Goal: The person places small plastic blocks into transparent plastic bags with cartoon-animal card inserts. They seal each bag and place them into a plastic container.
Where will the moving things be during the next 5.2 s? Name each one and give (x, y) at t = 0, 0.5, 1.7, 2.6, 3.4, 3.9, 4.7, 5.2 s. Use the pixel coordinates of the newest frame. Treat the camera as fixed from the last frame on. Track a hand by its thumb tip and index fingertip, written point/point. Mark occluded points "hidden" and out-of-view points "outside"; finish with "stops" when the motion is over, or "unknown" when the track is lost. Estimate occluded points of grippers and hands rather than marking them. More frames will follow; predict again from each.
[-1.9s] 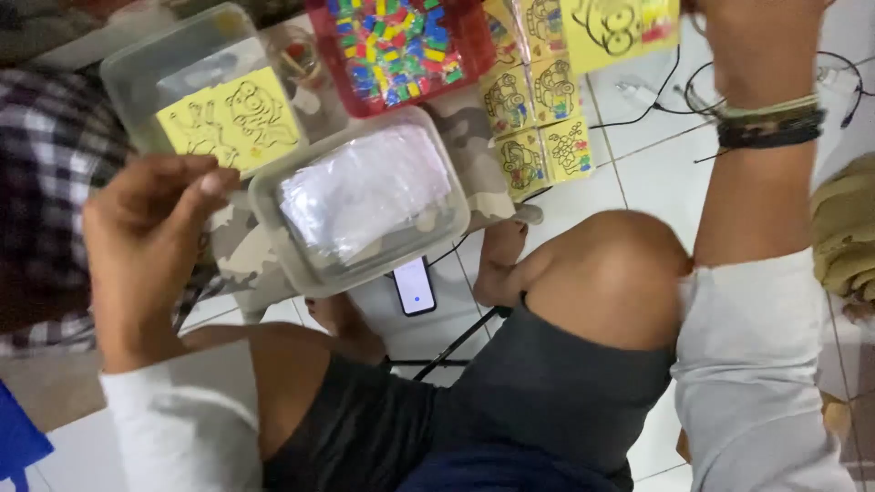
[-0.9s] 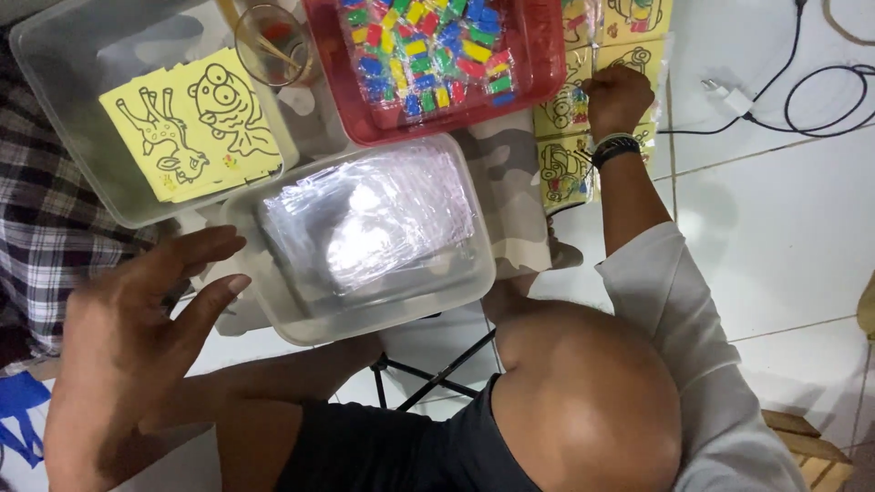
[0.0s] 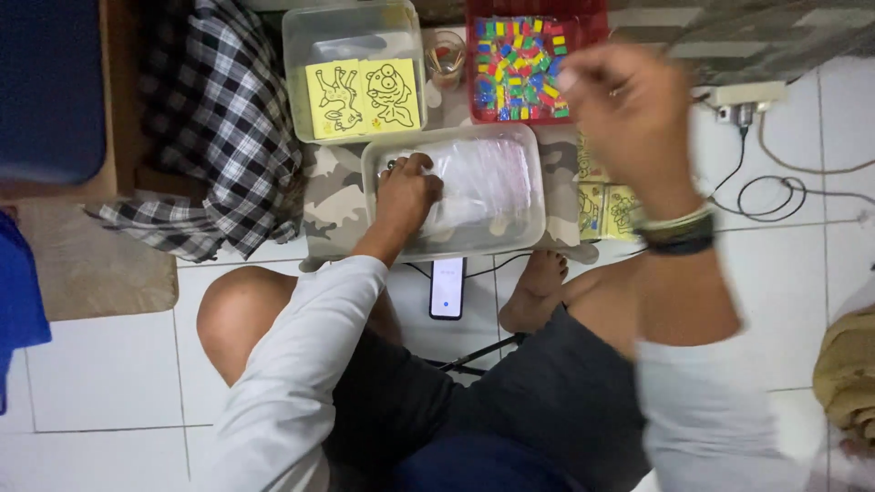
clear plastic bag: (458, 184) (472, 176) (462, 141) (452, 137) (444, 147) (291, 53) (204, 33) (220, 30)
yellow deer card: (335, 100) (335, 100) (335, 100) (335, 100) (335, 100) hidden hidden (381, 113)
left hand: (437, 197)/(438, 189) (439, 169)/(440, 162) (459, 170)/(466, 136) (468, 197)/(439, 99) (438, 175)/(440, 155) (301, 100)/(287, 83) (231, 90)/(208, 74) (242, 88)/(222, 70)
right hand: (567, 84)/(566, 69) (545, 99)/(539, 104) (484, 145)/(484, 131) (470, 130)/(467, 131) (450, 180)/(450, 130) (467, 97)/(466, 90) (388, 82)/(386, 65) (384, 56)/(384, 53)

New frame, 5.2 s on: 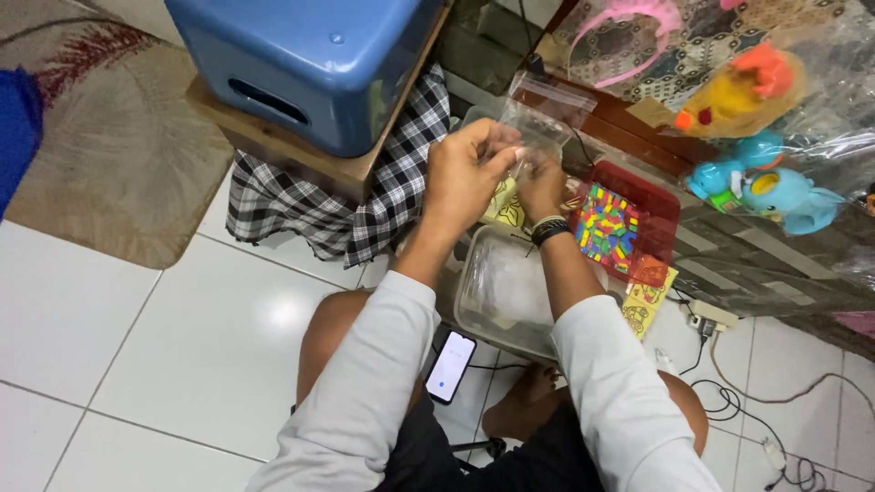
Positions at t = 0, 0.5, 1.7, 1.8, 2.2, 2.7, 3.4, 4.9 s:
clear plastic bag: (540, 120) (557, 124) (607, 271) (608, 271) (611, 265) (606, 263) (609, 244) (615, 217)
yellow deer card: (505, 202) (508, 207) (721, 231) (719, 232) (723, 221) (693, 228) (625, 251) (623, 219)
left hand: (517, 157)/(518, 140) (536, 163)/(537, 143) (595, 264)/(594, 248) (595, 264)/(595, 247) (593, 262)/(594, 247) (588, 263)/(590, 247) (585, 265)/(576, 250) (552, 213)/(545, 205)
right hand: (519, 164)/(519, 162) (514, 161)/(519, 166) (724, 226)/(727, 228) (723, 226)/(726, 227) (733, 221)/(734, 225) (708, 221)/(715, 220) (646, 244)/(655, 236) (677, 249)/(676, 232)

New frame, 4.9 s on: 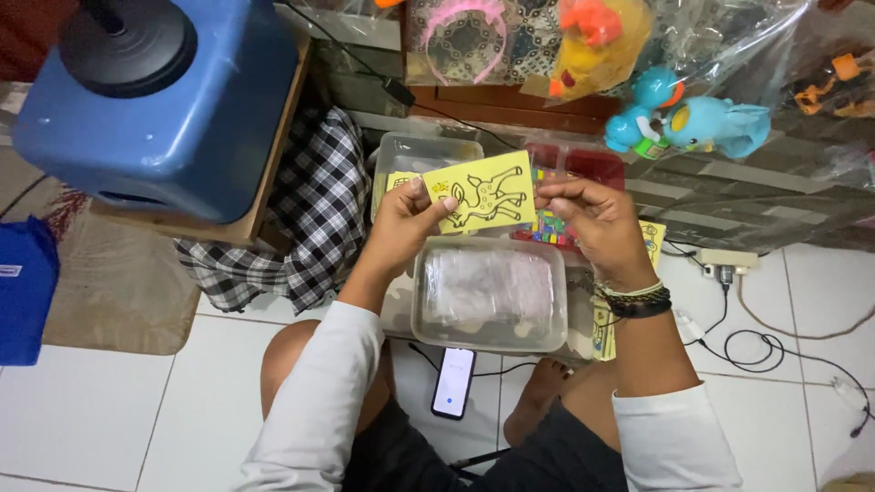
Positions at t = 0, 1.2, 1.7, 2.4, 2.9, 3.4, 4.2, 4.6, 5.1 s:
clear plastic bag: (495, 191) (484, 211) (482, 193) (505, 231) (495, 222) (472, 192) (463, 173) (456, 176) (463, 189)
yellow deer card: (480, 193) (475, 212) (468, 197) (499, 248) (485, 238) (463, 211) (457, 196) (450, 197) (455, 209)
left hand: (447, 205)/(442, 199) (461, 206)/(457, 196) (454, 193)/(446, 191) (484, 242)/(483, 237) (477, 234)/(477, 226) (453, 208)/(450, 205) (444, 194)/(447, 184) (439, 195)/(441, 185) (447, 206)/(447, 194)
right hand: (548, 205)/(543, 189) (508, 217)/(516, 204) (547, 182)/(529, 179) (520, 214)/(520, 207) (539, 206)/(542, 199) (550, 220)/(552, 207) (538, 227)/(555, 209) (544, 221)/(545, 213) (585, 191)/(582, 175)

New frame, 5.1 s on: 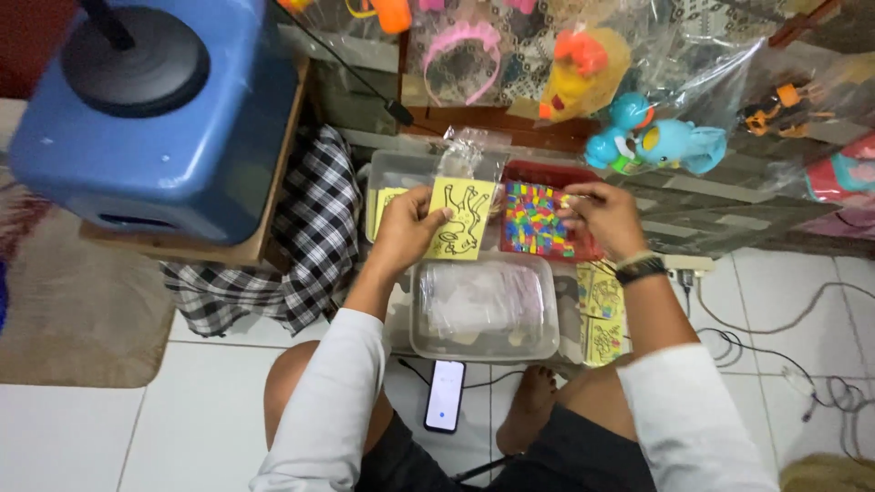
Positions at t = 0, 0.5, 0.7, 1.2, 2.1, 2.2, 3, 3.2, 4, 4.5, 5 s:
clear plastic bag: (465, 200) (497, 232) (503, 240) (505, 235) (506, 246) (507, 246) (521, 214) (518, 210) (500, 199) stops
yellow deer card: (458, 219) (482, 238) (487, 244) (485, 246) (498, 256) (500, 258) (509, 226) (506, 217) (490, 203) (489, 205) (479, 203)
bunch of small coloured blocks: (565, 204) (560, 234) (535, 230) (555, 202) (516, 243) (514, 244) (524, 238) (521, 234) (508, 223) (507, 227) (494, 224)
left hand: (450, 215)/(449, 204) (474, 237)/(467, 235) (482, 243)/(472, 245) (477, 245)/(475, 244) (480, 257)/(485, 244) (484, 256)/(489, 243) (486, 241)/(484, 225) (480, 231)/(476, 215) (484, 226)/(475, 212) (486, 232)/(472, 216) (482, 225)/(468, 210)
right hand: (573, 201)/(568, 186) (531, 238)/(533, 228) (525, 237)/(529, 232) (556, 201)/(555, 194) (525, 226)/(522, 218) (524, 225)/(524, 218) (544, 207)/(542, 204) (546, 201)/(546, 199) (537, 217)/(537, 211) (536, 217)/(537, 210) (533, 225)/(539, 210)

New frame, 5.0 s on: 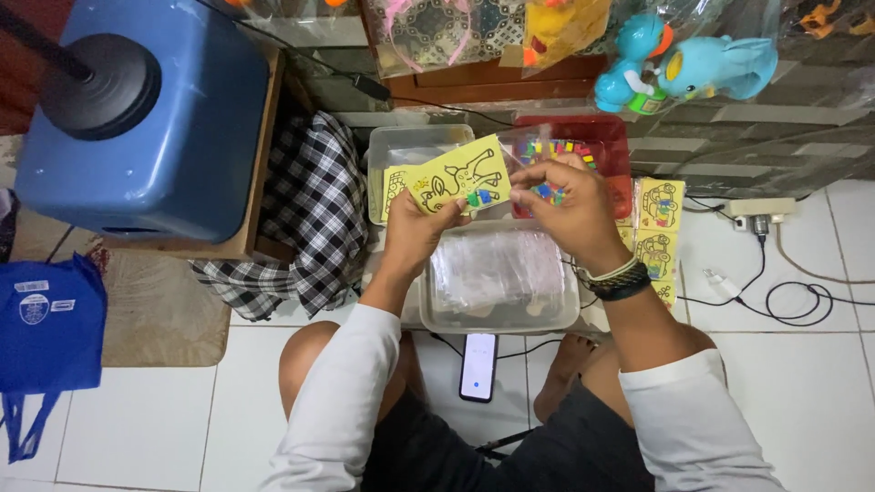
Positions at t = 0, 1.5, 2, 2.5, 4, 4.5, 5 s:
clear plastic bag: (473, 175) (459, 170) (457, 165) (450, 166) (410, 137) (417, 141) (468, 162)
yellow deer card: (459, 179) (442, 176) (441, 172) (436, 173) (394, 150) (401, 152) (453, 170)
bunch of small coloured blocks: (479, 200) (466, 195) (460, 194) (460, 195) (419, 170) (425, 172) (478, 190)
thin wooden stick: hidden hidden hidden hidden hidden (534, 115) (519, 152)
left hand: (463, 203)/(450, 187) (451, 200)/(441, 187) (445, 198)/(430, 185) (444, 197)/(431, 186) (403, 179)/(390, 170) (411, 179)/(398, 169) (462, 198)/(447, 184)
right hand: (511, 198)/(515, 181) (555, 169)/(554, 171) (582, 206)/(582, 193) (581, 135)/(573, 130) (503, 149)/(505, 142) (554, 99)/(566, 80) (556, 131)/(568, 125)

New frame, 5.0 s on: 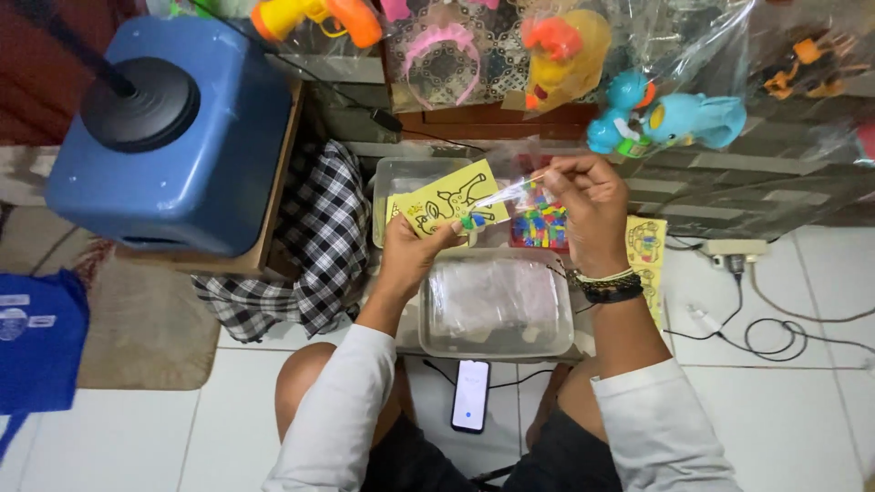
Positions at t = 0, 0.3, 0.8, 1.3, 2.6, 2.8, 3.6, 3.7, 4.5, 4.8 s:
clear plastic bag: (465, 194) (471, 201) (469, 206) (465, 204) (461, 189) (460, 186) (472, 245) (474, 244) (480, 244) (473, 237)
yellow deer card: (451, 201) (460, 206) (463, 207) (457, 205) (448, 197) (447, 196) (471, 253) (473, 251) (478, 255) (471, 247)
bunch of small coloured blocks: (473, 220) (478, 225) (485, 228) (477, 225) (468, 218) (470, 214) (490, 253) (491, 252) (496, 255) (489, 248)
thin wooden stick: (513, 187) (504, 197) (483, 215) (472, 214) hidden hidden hidden hidden hidden hidden
left hand: (459, 227)/(445, 213) (466, 230)/(452, 215) (469, 234)/(460, 219) (462, 223)/(453, 215) (452, 215)/(440, 211) (456, 214)/(445, 209) (463, 221)/(464, 216) (460, 217)/(463, 217) (474, 241)/(477, 214) (465, 234)/(470, 212)
right hand: (545, 171)/(556, 166) (519, 188)/(529, 178) (493, 210)/(500, 196) (504, 194)/(480, 197) (540, 176)/(543, 174) (497, 197)/(499, 184) (488, 219)/(487, 223) (494, 213)/(493, 220) (505, 201)/(497, 213) (500, 229)/(510, 179)

